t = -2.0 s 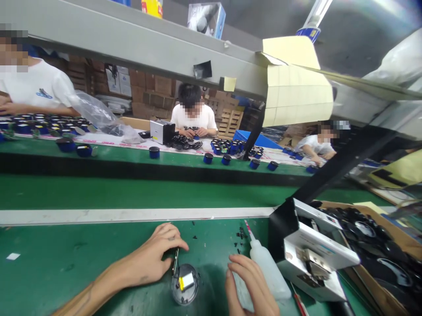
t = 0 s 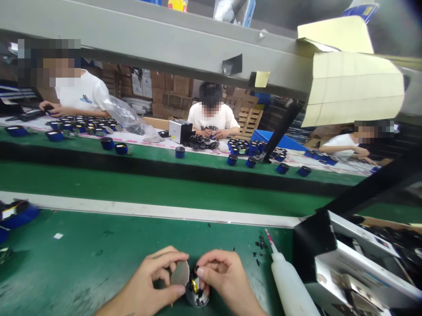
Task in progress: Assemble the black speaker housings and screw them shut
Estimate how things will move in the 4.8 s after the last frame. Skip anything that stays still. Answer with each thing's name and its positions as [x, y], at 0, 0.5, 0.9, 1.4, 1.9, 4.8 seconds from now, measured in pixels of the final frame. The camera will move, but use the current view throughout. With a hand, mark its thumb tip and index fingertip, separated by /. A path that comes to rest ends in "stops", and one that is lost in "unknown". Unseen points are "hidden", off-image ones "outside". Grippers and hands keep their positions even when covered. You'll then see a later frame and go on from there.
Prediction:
round speaker housing with battery: [197, 290] [194, 294] [193, 295] [194, 291] [191, 294] [196, 281]
round green circuit board with grey back: [180, 275] [182, 275] [182, 280] [186, 282] [182, 266] [208, 307]
left hand: [182, 289]/[190, 261] [181, 289]/[192, 263] [181, 288]/[199, 260] [177, 285]/[194, 262] [183, 275]/[187, 257] [182, 291]/[201, 281]
right hand: [194, 269]/[196, 269] [193, 273]/[192, 272] [191, 273]/[191, 274] [199, 275]/[189, 281] [196, 272]/[192, 262] [211, 314]/[202, 294]

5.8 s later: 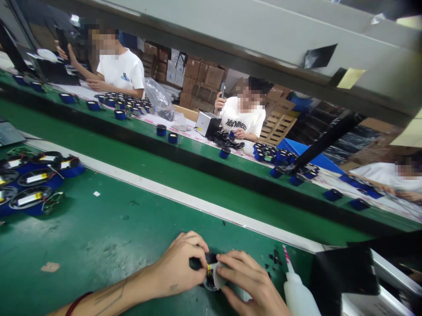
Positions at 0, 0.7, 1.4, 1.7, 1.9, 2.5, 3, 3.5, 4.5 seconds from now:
round green circuit board with grey back: [218, 276] [214, 278] [212, 280] [211, 276] [211, 275] [210, 272] [210, 268] [209, 270] [207, 270]
left hand: [203, 272]/[207, 276] [202, 272]/[206, 263] [214, 266]/[215, 262] [214, 266]/[216, 261] [213, 263]/[215, 262] [205, 254]/[211, 258] [211, 268]/[205, 252] [213, 265]/[207, 253] [217, 260]/[210, 253]
right hand: [226, 280]/[217, 274] [220, 284]/[209, 276] [218, 287]/[209, 283] [220, 283]/[208, 282] [218, 280]/[207, 283] [218, 279]/[206, 279] [215, 272]/[207, 272] [216, 275]/[212, 266] [215, 273]/[207, 274]

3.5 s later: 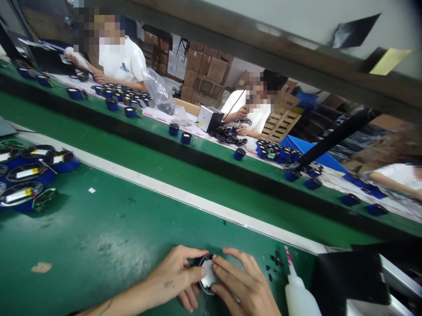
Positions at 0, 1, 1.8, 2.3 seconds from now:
left hand: [212, 269]/[206, 254] [217, 263]/[210, 253] [220, 261]/[217, 259] [219, 262]/[213, 256]
right hand: [216, 281]/[212, 270] [215, 277]/[206, 278] [215, 257]/[210, 258] [225, 263]/[213, 266]

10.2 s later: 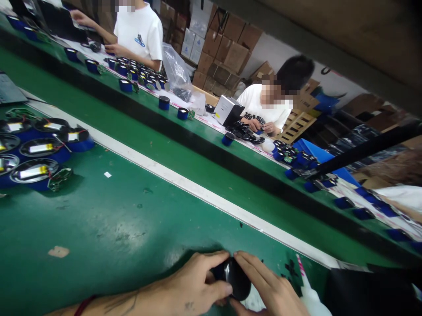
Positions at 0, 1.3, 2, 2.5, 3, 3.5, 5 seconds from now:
round black speaker lid: [239, 278] [238, 278] [238, 279] [237, 278] [254, 274] [239, 280] [235, 276]
left hand: [231, 287]/[239, 277] [226, 282]/[232, 260] [228, 280]/[229, 252] [226, 282]/[225, 252] [228, 280]/[221, 251] [229, 275]/[224, 250] [229, 275]/[223, 251]
right hand: [242, 290]/[235, 257] [246, 292]/[230, 255] [244, 294]/[230, 254] [242, 295]/[230, 255] [255, 293]/[251, 254] [235, 294]/[233, 258] [233, 300]/[230, 255]

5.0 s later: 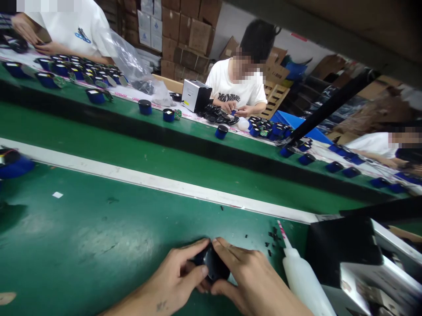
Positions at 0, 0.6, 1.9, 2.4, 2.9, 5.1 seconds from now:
round black speaker lid: [216, 262] [213, 265] [208, 267] [208, 267] [215, 265] hidden
left hand: [207, 264]/[206, 240] [209, 281]/[215, 245] [198, 281]/[207, 273] [197, 282]/[209, 273] [210, 274]/[213, 269] unknown

